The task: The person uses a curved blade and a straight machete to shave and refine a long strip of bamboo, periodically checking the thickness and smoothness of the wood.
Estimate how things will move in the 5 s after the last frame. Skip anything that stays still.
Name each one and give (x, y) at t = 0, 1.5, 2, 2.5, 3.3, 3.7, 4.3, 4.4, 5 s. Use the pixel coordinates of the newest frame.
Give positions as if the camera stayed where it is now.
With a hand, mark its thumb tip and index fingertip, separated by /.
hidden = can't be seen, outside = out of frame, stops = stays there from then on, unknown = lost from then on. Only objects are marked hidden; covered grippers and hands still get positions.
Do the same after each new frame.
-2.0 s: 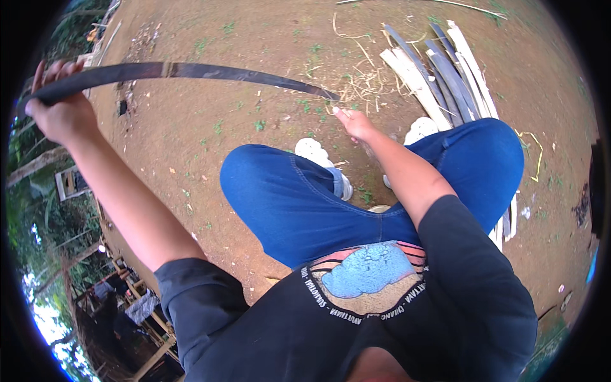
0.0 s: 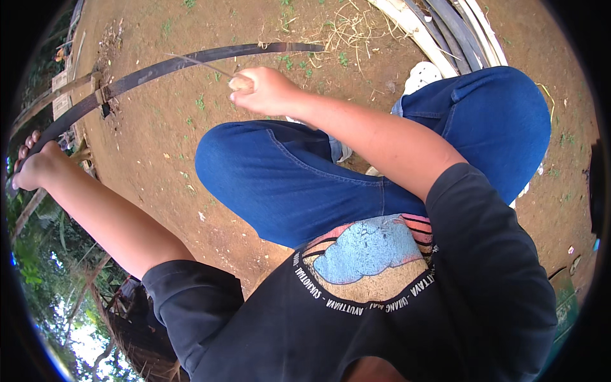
long bamboo strip with dark outer skin: (143, 75) (159, 71) (158, 71) (156, 71) (160, 77) (136, 82) hidden hidden outside
curved sickle with wooden handle: (232, 77) (329, 70) (349, 75) (325, 78) (307, 80) (335, 58) outside outside hidden
left hand: (17, 186)/(20, 162) (20, 166)/(24, 161) unknown
right hand: (246, 92)/(248, 86) (315, 83)/(319, 75) (330, 87)/(335, 80) (310, 90)/(320, 88) (312, 92)/(312, 87) (331, 70)/(337, 68) outside outside outside

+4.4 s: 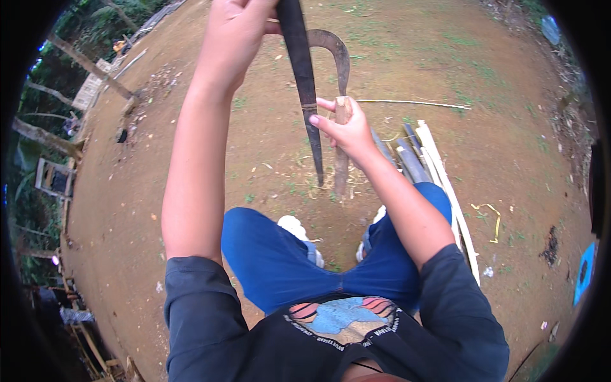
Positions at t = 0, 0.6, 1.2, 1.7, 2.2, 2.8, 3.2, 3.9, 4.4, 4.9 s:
long bamboo strip with dark outer skin: (305, 91) (362, 85) (379, 91) (207, 117) (220, 123) (249, 146) (250, 143) stops
curved sickle with wooden handle: (342, 98) (389, 91) (408, 92) (363, 141) (329, 168) (295, 199) (285, 194) (290, 193) (286, 187) (297, 191)
left hand: outside (327, 163)/(340, 170) (293, 142)/(301, 141) (171, 110)/(175, 113) (234, 118)/(239, 122) (224, 126)/(228, 136) (228, 122)/(232, 132) (231, 121)/(233, 131) stops
right hand: (314, 118)/(331, 109) (359, 98)/(374, 100) (380, 90)/(390, 97) (349, 139)/(355, 157) (316, 176)/(321, 182) (297, 206)/(300, 207) (285, 204)/(288, 204) (289, 202)/(292, 201) (285, 200)/(289, 200) (296, 203)/(299, 202)

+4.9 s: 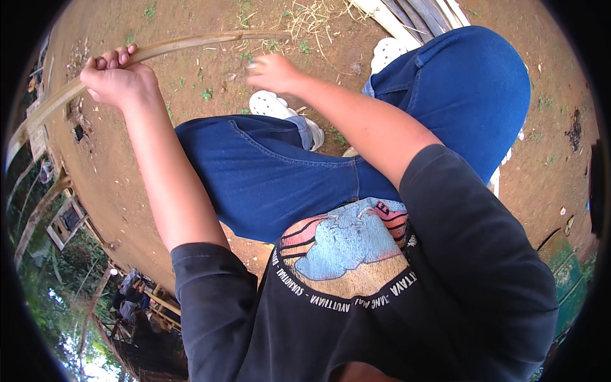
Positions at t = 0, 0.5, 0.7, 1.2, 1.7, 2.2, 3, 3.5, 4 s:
long bamboo strip with dark outer skin: (136, 56) (104, 79) (80, 84) (81, 89) (86, 89) (78, 84) (97, 94) hidden hidden
curved sickle with wooden handle: (251, 64) (244, 61) (228, 40) (247, 13) (278, 4) (251, 11) (253, 14) outside (236, 17)
left hand: (93, 62)/(102, 69) (48, 114)/(69, 100) (20, 160)/(32, 134) (21, 210)/(20, 179) (29, 255)/(23, 209) unknown
right hand: (256, 79)/(262, 75) (238, 84)/(249, 80) (219, 68)/(241, 64) (232, 37)/(266, 34) (267, 20)/(280, 24) (256, 21)/(268, 21) (263, 22)/(275, 24) (300, 3)/(304, 1) (229, 28)/(248, 23)

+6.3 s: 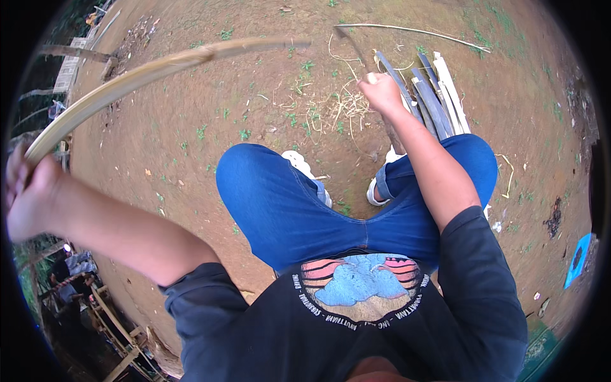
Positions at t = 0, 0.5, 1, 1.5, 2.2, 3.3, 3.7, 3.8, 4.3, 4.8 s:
long bamboo strip with dark outer skin: (138, 76) (256, 35) (269, 25) (243, 24) (243, 25) (235, 19) (211, 28) (205, 43) (207, 39) (201, 38)
curved sickle with wooden handle: (369, 75) (380, 65) (361, 74) (368, 72) (368, 75) (339, 88) (341, 91) (339, 92) (334, 96) (279, 68)
right hand: (360, 83)/(364, 89) (364, 69)/(373, 80) (344, 80)/(353, 88) (354, 78)/(359, 83) (354, 80)/(359, 86) (325, 92)/(333, 100) (325, 98)/(334, 105) (324, 98)/(332, 105) (321, 102)/(330, 108) (264, 81)/(284, 86)

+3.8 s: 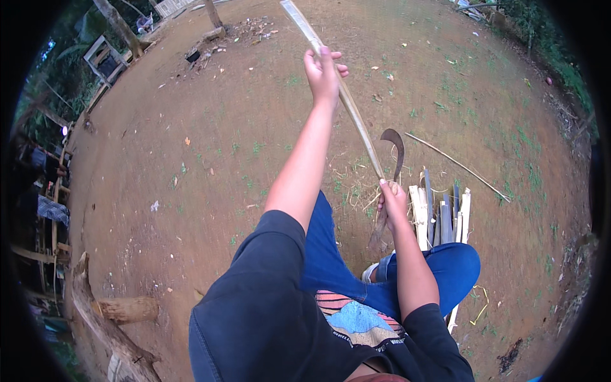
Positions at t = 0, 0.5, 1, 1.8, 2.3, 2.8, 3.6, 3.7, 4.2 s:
long bamboo strip with dark outer skin: (342, 91) (343, 88) (346, 86) (344, 89) (352, 86) (344, 75) (348, 93) stops
curved sickle with wooden handle: (394, 182) (388, 183) (371, 142) (381, 168) (377, 159) (372, 155) (393, 195) (391, 192) (391, 204)
left hand: (327, 49)/(325, 48) (315, 42)/(326, 42) (321, 47)/(338, 56) (323, 48)/(333, 48) (328, 47)/(342, 57) (326, 47)/(342, 57) (317, 47)/(331, 53) stops
right hand: (382, 181)/(384, 189) (378, 182)/(380, 190) (358, 144)/(366, 156) (366, 166)/(372, 172) (363, 163)/(368, 169) (359, 159)/(366, 166) (386, 200)/(390, 203) (382, 196)/(387, 199) (381, 201)/(385, 205)

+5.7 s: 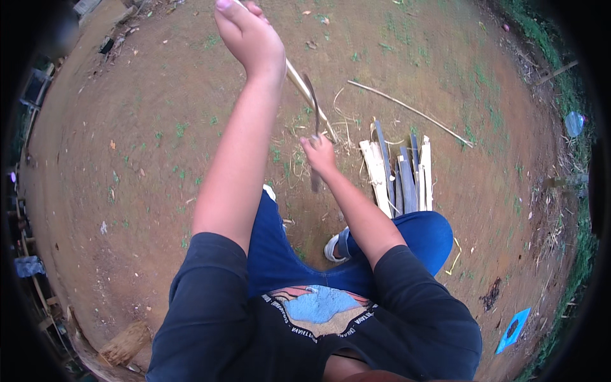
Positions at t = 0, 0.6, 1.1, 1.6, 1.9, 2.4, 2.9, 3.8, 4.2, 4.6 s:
long bamboo strip with dark outer skin: (291, 73) (289, 46) (301, 51) (291, 47) (281, 48) (268, 53) (237, 60) (249, 73) (259, 75) hidden
curved sickle with wooden handle: (316, 137) (324, 130) (346, 156) (347, 159) (312, 126) (336, 158) (334, 174) (337, 176) (326, 167) (316, 159)
left hand: (223, 1)/outside outside outside outside/(262, 0) outside outside (176, 11)/(192, 16) outside/(196, 5) outside unknown
right hand: (307, 142)/(314, 144) (307, 133)/(316, 142) (330, 157)/(334, 160) (334, 157)/(338, 159) (302, 138)/(307, 138) (327, 164)/(332, 167) (323, 175)/(327, 177) (324, 175)/(329, 177) (314, 171)/(320, 173) (309, 169)/(315, 171)

